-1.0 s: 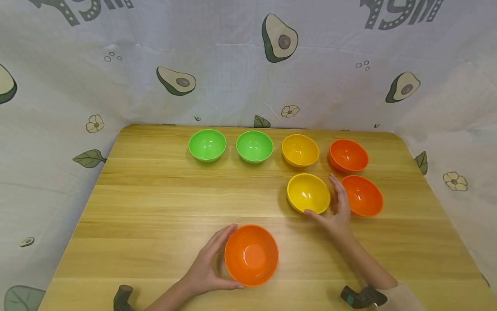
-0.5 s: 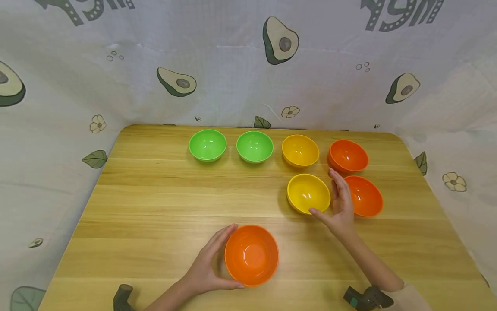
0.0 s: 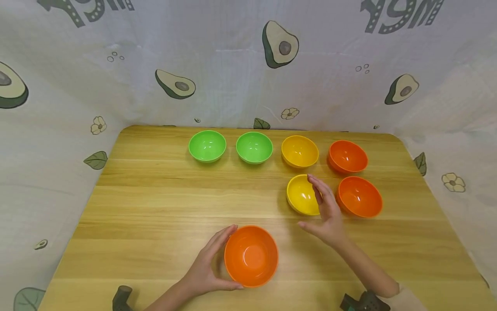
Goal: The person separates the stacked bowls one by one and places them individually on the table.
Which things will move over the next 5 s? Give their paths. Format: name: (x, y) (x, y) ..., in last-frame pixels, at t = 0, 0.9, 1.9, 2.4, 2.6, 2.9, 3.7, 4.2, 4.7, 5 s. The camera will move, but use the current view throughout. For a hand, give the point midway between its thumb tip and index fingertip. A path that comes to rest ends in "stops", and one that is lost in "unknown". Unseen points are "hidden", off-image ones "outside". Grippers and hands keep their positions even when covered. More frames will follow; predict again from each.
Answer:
light orange plastic bowl: (252, 256) (252, 256) (251, 256) (251, 256) (251, 255) (251, 255) (258, 223) (254, 197) (249, 192) (250, 193)
right hand: (315, 201) (277, 236) (260, 260) (260, 263) (259, 264) (259, 263) (268, 227) (265, 201) (259, 192) (259, 193)

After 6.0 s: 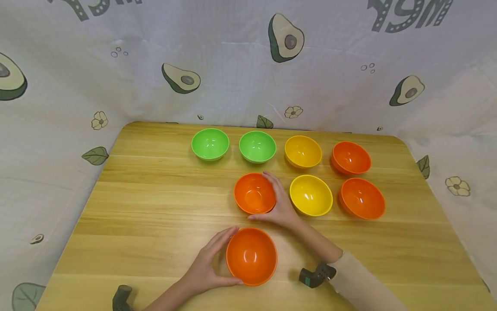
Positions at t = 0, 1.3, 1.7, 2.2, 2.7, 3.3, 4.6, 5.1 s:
dark orange plastic bowl: (252, 257) (250, 256) (251, 257) (251, 257) (251, 257) (250, 257) (246, 248) (240, 237)
left hand: (248, 257) (247, 257) (247, 257) (247, 257) (247, 257) (247, 257) (238, 250) (230, 247)
right hand: (265, 196) (270, 223) (267, 254) (266, 258) (265, 258) (264, 259) (259, 250) (253, 238)

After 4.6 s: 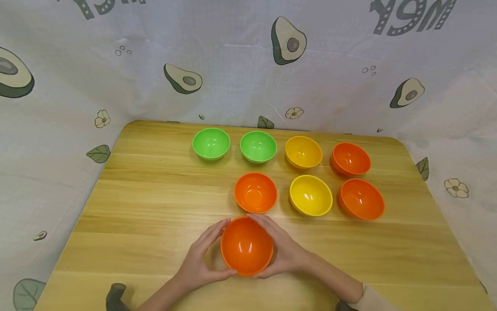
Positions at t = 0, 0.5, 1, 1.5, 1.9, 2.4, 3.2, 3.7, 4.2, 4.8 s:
dark orange plastic bowl: (247, 246) (241, 235) (229, 213) (212, 190) (204, 184) stops
left hand: (240, 248) (231, 246) (236, 251) (239, 254) (240, 255) (242, 256) stops
right hand: (260, 248) (254, 236) (242, 215) (224, 192) (214, 186) (211, 183) (212, 181) (211, 181) (214, 184) (215, 179)

